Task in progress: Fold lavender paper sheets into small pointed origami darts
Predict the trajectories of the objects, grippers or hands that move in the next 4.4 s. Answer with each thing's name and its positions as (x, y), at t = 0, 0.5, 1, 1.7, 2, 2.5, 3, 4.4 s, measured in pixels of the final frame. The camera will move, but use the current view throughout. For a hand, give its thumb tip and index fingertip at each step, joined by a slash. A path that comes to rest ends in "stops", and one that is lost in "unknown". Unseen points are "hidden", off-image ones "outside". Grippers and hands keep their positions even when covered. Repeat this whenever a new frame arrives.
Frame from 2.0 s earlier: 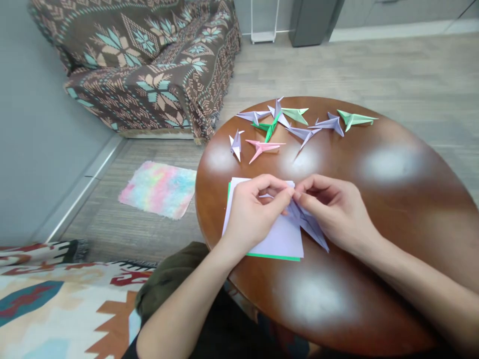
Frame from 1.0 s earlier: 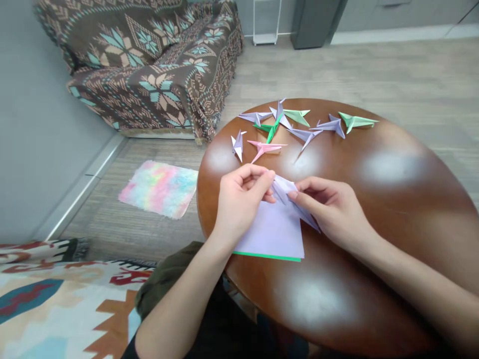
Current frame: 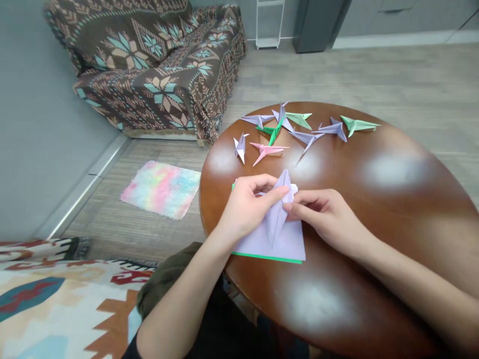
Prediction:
partly folded lavender origami paper: (279, 205) (278, 216) (275, 218) (284, 170) (271, 179) (265, 177) (277, 182) (315, 179)
left hand: (294, 189)/(291, 196) (305, 204)/(287, 202) (297, 206)/(289, 203) (282, 167)/(284, 171) (290, 180)/(281, 180) (282, 178)/(274, 182) (301, 193)/(285, 182) (289, 189)/(286, 175)
right hand: (281, 209)/(289, 221) (292, 198)/(299, 198) (299, 183)/(299, 189) (307, 173)/(310, 179) (292, 188)/(294, 195) (295, 203)/(296, 204) (287, 202)/(292, 202) (306, 189)/(304, 192)

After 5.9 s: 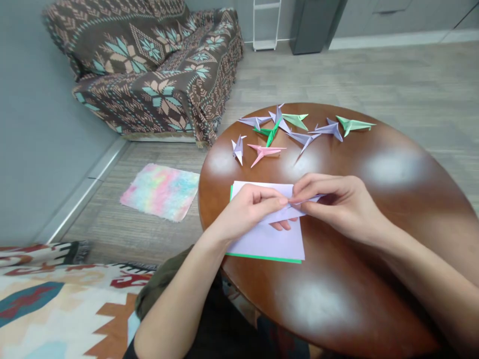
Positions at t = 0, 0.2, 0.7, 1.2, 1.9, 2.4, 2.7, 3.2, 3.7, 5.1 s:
partly folded lavender origami paper: (287, 209) (289, 208) (294, 219) (290, 188) (292, 189) (292, 196) (287, 200) (286, 202) (288, 202) (297, 191)
left hand: (297, 204)/(299, 216) (301, 201)/(296, 214) (303, 212)/(294, 218) (301, 190)/(289, 191) (293, 184)/(279, 186) (289, 194)/(280, 188) (278, 201)/(276, 202) (277, 204)/(278, 205) (281, 207)/(278, 208) (265, 173)/(254, 167)
right hand: (296, 205)/(292, 210) (296, 203)/(292, 205) (297, 190)/(295, 192) (299, 191)/(296, 191) (299, 194)/(288, 191) (290, 203)/(289, 199) (294, 207)/(293, 205) (295, 208)/(293, 211) (295, 212)/(293, 211) (294, 199)/(308, 190)

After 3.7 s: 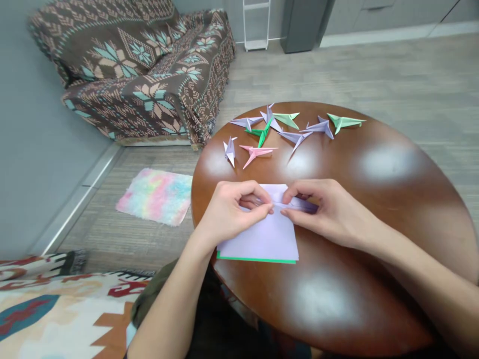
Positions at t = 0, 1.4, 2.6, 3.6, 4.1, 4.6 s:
partly folded lavender origami paper: (280, 203) (288, 192) (289, 186) (286, 193) stops
left hand: (273, 209)/(270, 210) (254, 176)/(244, 169) (296, 196)/(283, 200) (295, 197)/(280, 205) (283, 195)/(275, 202) (275, 187)/(264, 188)
right hand: (287, 213)/(285, 212) (286, 200)/(298, 190) (291, 187)/(293, 199) (277, 205)/(283, 209) (278, 206)/(288, 214) (278, 208)/(291, 217)

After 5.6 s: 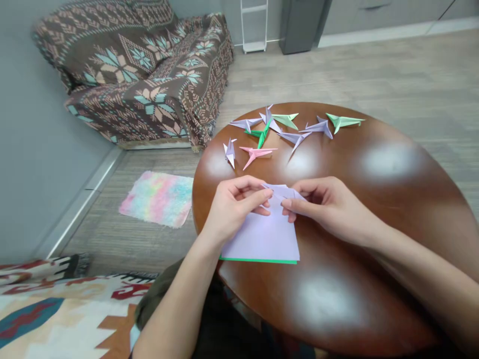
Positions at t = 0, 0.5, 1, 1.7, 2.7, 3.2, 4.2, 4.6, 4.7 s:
left hand: (277, 195)/(271, 191) (279, 196)/(266, 201) (286, 198)/(273, 206) (287, 200)/(278, 199) (283, 194)/(271, 205) (272, 189)/(264, 192) (296, 205)/(280, 208) (288, 194)/(276, 203) (288, 195)/(277, 202)
right hand: (278, 207)/(289, 217) (278, 209)/(290, 221) (279, 208)/(283, 213) (284, 204)/(287, 211) (281, 210)/(287, 214) (288, 212)/(288, 215) (288, 208)/(290, 211) (291, 212)/(290, 213) (289, 211)/(291, 213)

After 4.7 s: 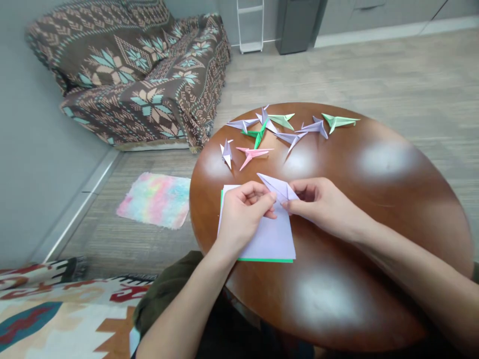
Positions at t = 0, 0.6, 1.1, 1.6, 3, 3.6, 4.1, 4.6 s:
partly folded lavender origami paper: (284, 192) (286, 203) (281, 201) (277, 193) (275, 179) (270, 181) stops
left hand: (283, 195)/(272, 202) (268, 188)/(261, 191) (274, 189)/(266, 199) (285, 194)/(282, 201) (280, 196)/(281, 188) (283, 198)/(276, 194) (285, 196)/(275, 198) (290, 198)/(277, 199)
right hand: (284, 211)/(286, 213) (276, 219)/(285, 222) (271, 214)/(274, 213) (276, 195)/(283, 196) (287, 182)/(288, 186) (277, 202)/(285, 197) (278, 202)/(291, 202) (277, 203)/(295, 205)

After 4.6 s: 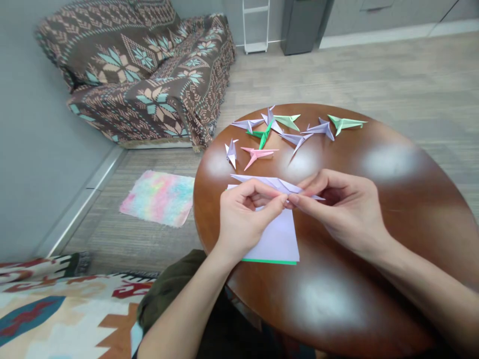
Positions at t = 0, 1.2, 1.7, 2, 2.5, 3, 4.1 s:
partly folded lavender origami paper: (277, 184) (273, 189) (273, 189) (270, 181) (293, 177) (279, 193) (273, 198)
left hand: (299, 199)/(284, 200) (288, 192)/(285, 183) (289, 191)/(285, 185) (281, 190)/(286, 185) (256, 185)/(225, 144) (291, 203)/(285, 192) (276, 201)/(284, 197)
right hand: (286, 204)/(303, 206) (294, 193)/(308, 176) (294, 192)/(307, 188) (297, 186)/(310, 172) (310, 168)/(317, 172) (285, 197)/(292, 196) (279, 205)/(284, 197)

